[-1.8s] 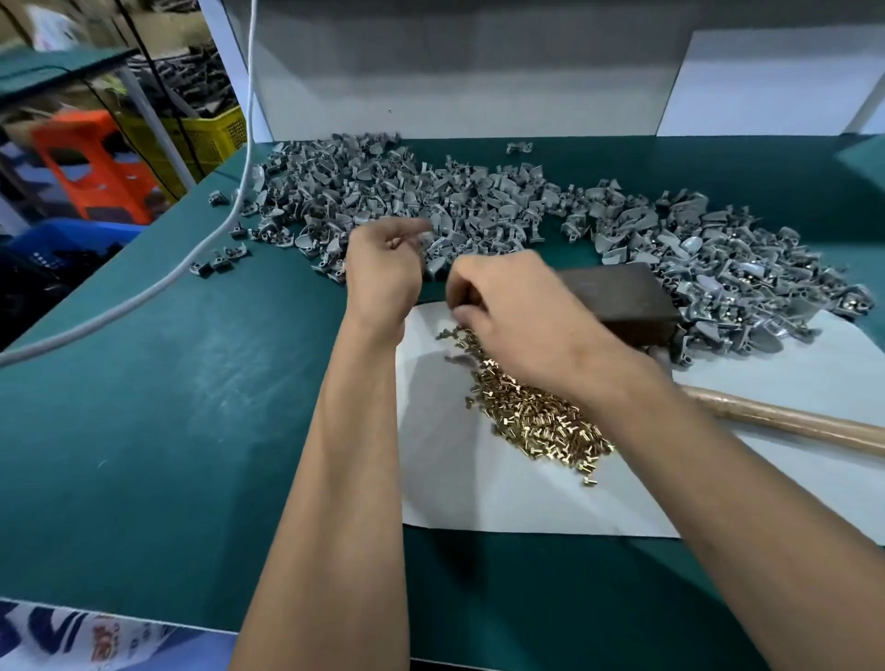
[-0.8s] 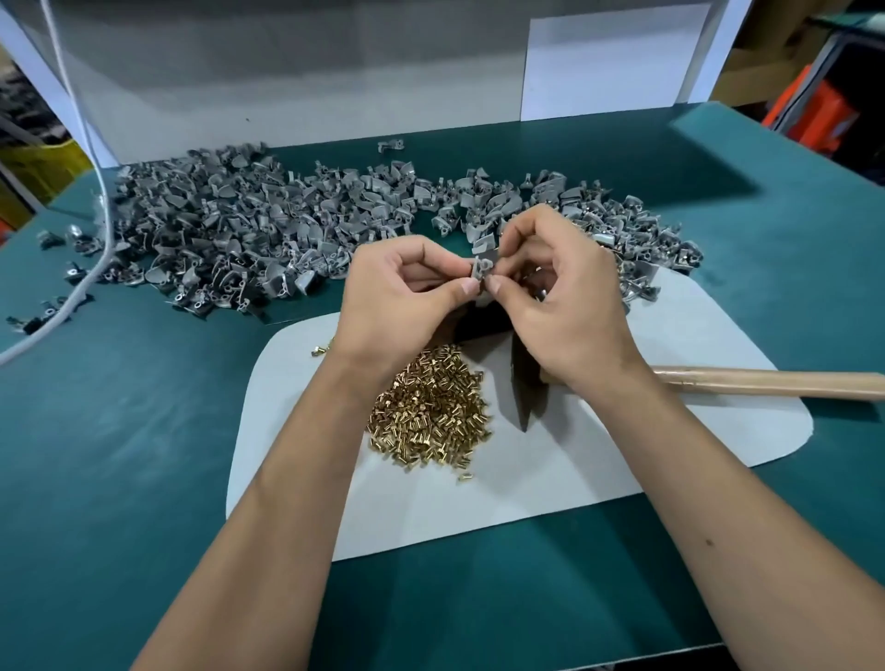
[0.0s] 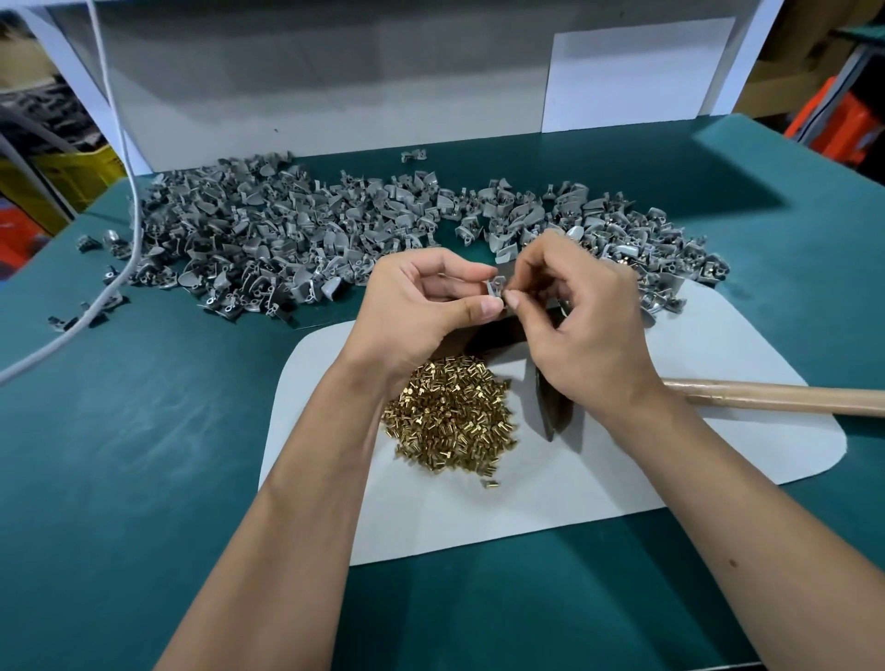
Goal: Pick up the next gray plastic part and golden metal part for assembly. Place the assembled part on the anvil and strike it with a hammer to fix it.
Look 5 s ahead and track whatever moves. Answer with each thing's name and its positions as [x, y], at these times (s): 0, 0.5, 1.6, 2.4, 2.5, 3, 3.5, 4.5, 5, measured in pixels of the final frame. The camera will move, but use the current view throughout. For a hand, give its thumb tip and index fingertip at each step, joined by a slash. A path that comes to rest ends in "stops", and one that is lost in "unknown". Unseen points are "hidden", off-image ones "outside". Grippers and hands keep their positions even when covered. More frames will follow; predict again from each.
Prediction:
wooden-handled hammer: [711, 394] [711, 394] [711, 394] [711, 394] [711, 394] [584, 382] [523, 233] [514, 230] [498, 241]
small brass rivet: [503, 295] [501, 288] [509, 284] [510, 277] [505, 275] [489, 295] stops
left hand: [499, 315]/[490, 281] [492, 308]/[485, 273] [505, 306]/[498, 281] [516, 304]/[497, 282] [506, 298]/[500, 270] [472, 292]/[482, 279] [466, 305]/[465, 299] stops
right hand: [515, 291]/[521, 289] [509, 289]/[512, 272] [527, 273]/[522, 273] [534, 272]/[517, 271] [531, 272]/[512, 271] [570, 404]/[594, 384] [522, 241]/[547, 276] [522, 230]/[541, 255] [501, 255]/[521, 276]

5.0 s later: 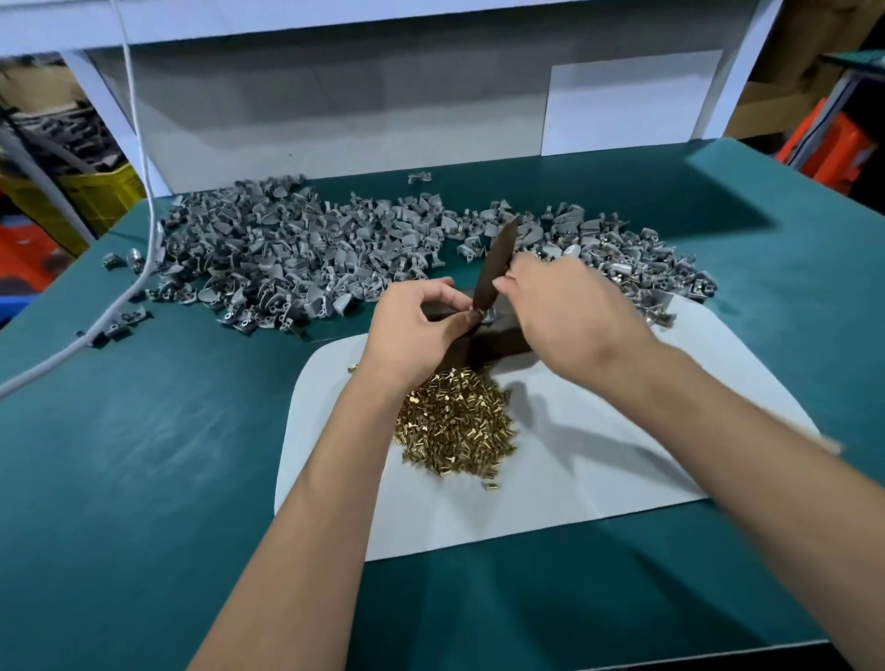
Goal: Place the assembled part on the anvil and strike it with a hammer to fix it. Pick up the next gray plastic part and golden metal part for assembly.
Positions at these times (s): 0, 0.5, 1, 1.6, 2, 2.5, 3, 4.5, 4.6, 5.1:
wooden-handled hammer: [498, 263] [526, 283] [548, 390] [682, 388] stops
small gray plastic part: [485, 315] [485, 314] [492, 315] [560, 282] hidden hidden hidden hidden hidden hidden
small gray plastic part: hidden hidden hidden [353, 300] [341, 314] [306, 286] [335, 264] [492, 300] [492, 298] [498, 284]
left hand: [474, 320]/[474, 314] [474, 321]/[474, 314] [480, 316]/[490, 309] [364, 297]/[374, 284] [337, 317]/[352, 299] [303, 293]/[306, 276] [338, 280]/[325, 266] [494, 327]/[491, 293] [494, 325]/[491, 292] [489, 302]/[490, 281]
right hand: [501, 275]/[519, 294] [527, 291]/[559, 315] [552, 388]/[578, 382] [551, 286]/[553, 262] [513, 305]/[507, 283] [365, 355]/[345, 349] [356, 357]/[355, 353] [511, 308]/[521, 305] [509, 304]/[521, 301] [515, 292]/[511, 282]

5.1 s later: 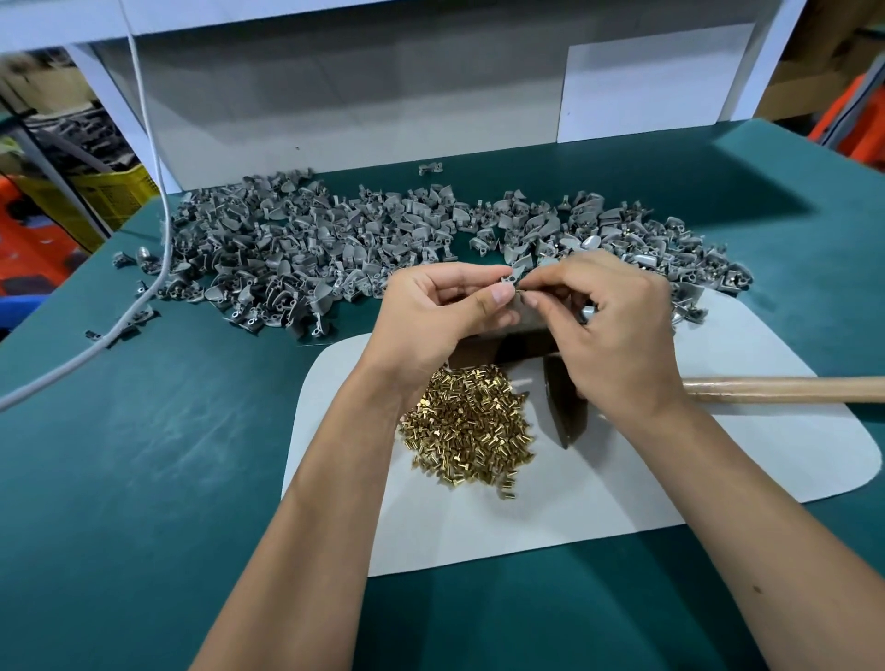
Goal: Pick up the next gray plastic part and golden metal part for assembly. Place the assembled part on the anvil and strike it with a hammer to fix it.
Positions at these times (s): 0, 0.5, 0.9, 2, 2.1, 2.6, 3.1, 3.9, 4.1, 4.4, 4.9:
wooden-handled hammer: [722, 390] [722, 390] [722, 390] [573, 280] [557, 258] [544, 215] [535, 259] [548, 199] [532, 261] [592, 341] [597, 379]
small gray plastic part: [514, 278] [524, 286] [525, 297] [509, 311] stops
small brass rivet: [520, 289] [529, 290] [532, 297] [509, 308] stops
left hand: [504, 298]/[506, 276] [523, 314]/[521, 291] [526, 321]/[533, 302] [495, 315]/[497, 305] [495, 315]/[497, 309] [493, 315]/[494, 309] [495, 316]/[496, 308] [494, 314]/[493, 310] [493, 317]/[494, 309] [490, 306]/[495, 303] [491, 308]/[495, 312]
right hand: [532, 287]/[529, 276] [546, 284]/[541, 282] [545, 297]/[538, 294] [582, 283]/[612, 319] [564, 269]/[594, 305] [553, 224]/[560, 247] [539, 273]/[556, 295] [545, 227]/[557, 244] [536, 277]/[546, 292] [579, 358]/[597, 355] [597, 388]/[602, 376]

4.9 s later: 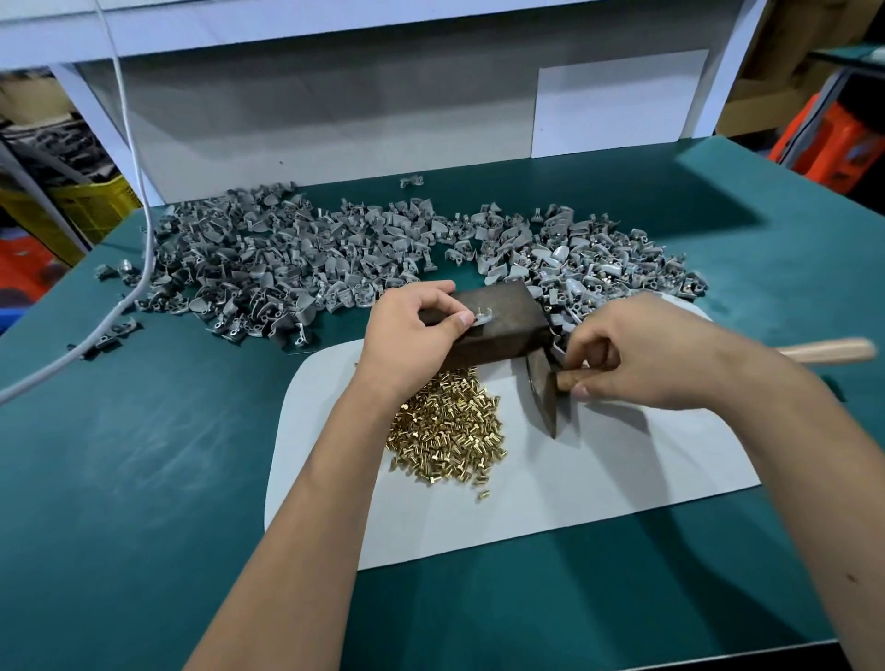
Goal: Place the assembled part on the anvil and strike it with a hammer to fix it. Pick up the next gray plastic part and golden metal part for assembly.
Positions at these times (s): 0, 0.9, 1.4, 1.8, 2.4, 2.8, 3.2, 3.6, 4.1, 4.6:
wooden-handled hammer: [564, 380] [681, 370] stops
small gray plastic part: hidden hidden [333, 325] [327, 302] [403, 277] [405, 265] [460, 281] [478, 286] [485, 292] [486, 297]
left hand: [467, 316]/[470, 319] [295, 312]/[279, 308] [330, 334]/[334, 328] [328, 302]/[323, 304] [392, 283]/[395, 270] [399, 281]/[398, 267] [441, 284]/[444, 258] [472, 303]/[481, 269] [479, 312]/[486, 277] [480, 309]/[486, 280]
right hand: [565, 389]/[569, 378] [565, 284]/[564, 249] [367, 438]/[362, 412] [354, 439]/[361, 442] [529, 287]/[516, 285] [543, 283]/[529, 281] [503, 288]/[502, 272] [499, 286]/[498, 264] [500, 290]/[501, 273] [499, 299]/[498, 280]

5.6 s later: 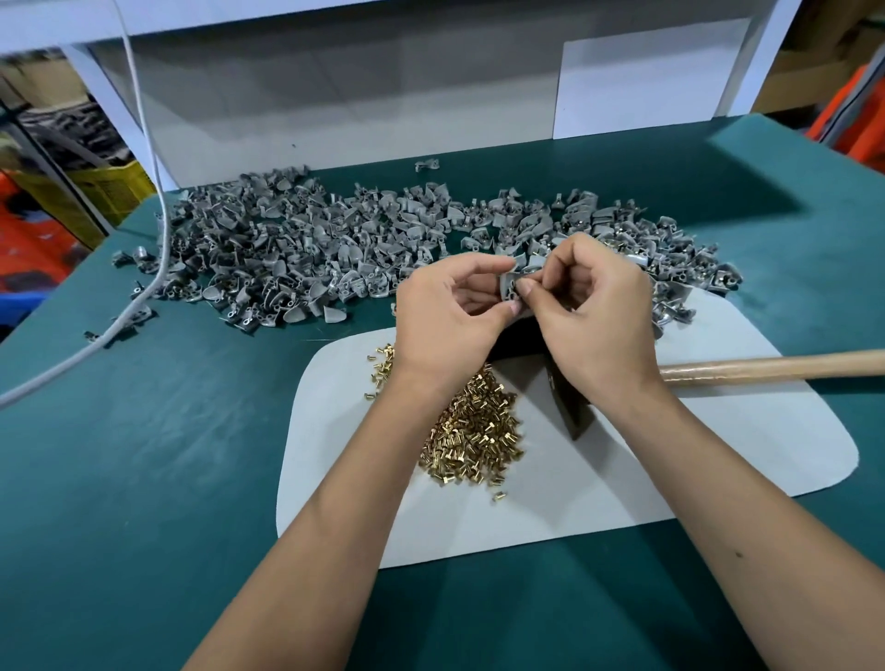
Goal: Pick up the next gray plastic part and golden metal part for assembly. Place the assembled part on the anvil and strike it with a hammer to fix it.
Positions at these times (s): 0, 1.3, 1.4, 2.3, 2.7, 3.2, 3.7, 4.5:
wooden-handled hammer: [714, 372] [714, 372] [714, 372] [714, 372] [714, 372] [714, 372] [600, 347] [527, 241]
small gray plastic part: [510, 285] [498, 292] [498, 290] [501, 282] [500, 292] [513, 312] stops
small brass rivet: hidden [507, 290] [506, 288] [508, 284] [509, 297] [517, 311] stops
left hand: [517, 310]/[512, 270] [509, 312]/[500, 284] [511, 313]/[504, 283] [503, 306]/[498, 267] [508, 320]/[502, 284] [510, 315]/[504, 305] stops
right hand: [528, 284]/[548, 287] [517, 293]/[512, 271] [516, 290]/[508, 271] [519, 279]/[516, 279] [521, 294]/[516, 296] [566, 336]/[581, 338] [609, 357]/[613, 355] [535, 249]/[541, 260]

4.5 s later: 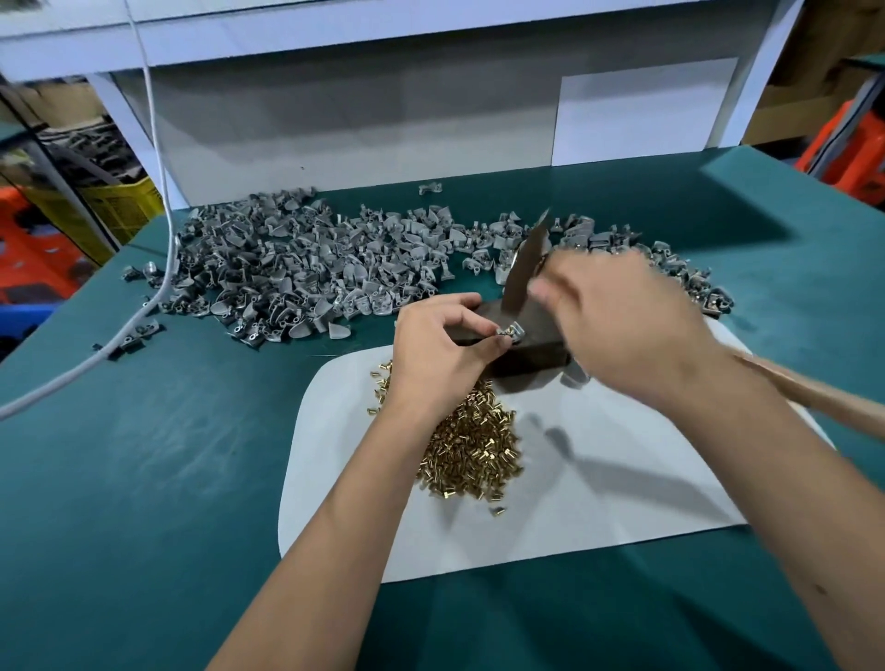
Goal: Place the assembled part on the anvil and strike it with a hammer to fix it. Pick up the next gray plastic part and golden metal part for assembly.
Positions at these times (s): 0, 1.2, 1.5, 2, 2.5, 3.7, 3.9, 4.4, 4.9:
wooden-handled hammer: [527, 264] [526, 283] [526, 287] [559, 384] [661, 413] stops
left hand: [509, 339]/[505, 328] [509, 344]/[504, 329] [508, 345]/[505, 329] [495, 332]/[499, 329] [498, 332]/[500, 333] [328, 341]/[336, 334] [343, 332]/[330, 331] [345, 342]/[345, 335] [353, 323]/[357, 316]
right hand: [534, 271]/[540, 282] [532, 282]/[542, 299] [531, 291]/[544, 309] [549, 401]/[579, 400] [532, 351]/[536, 322] [484, 332]/[497, 330] [367, 439]/[375, 423] [358, 436]/[356, 445] [400, 389]/[395, 386]

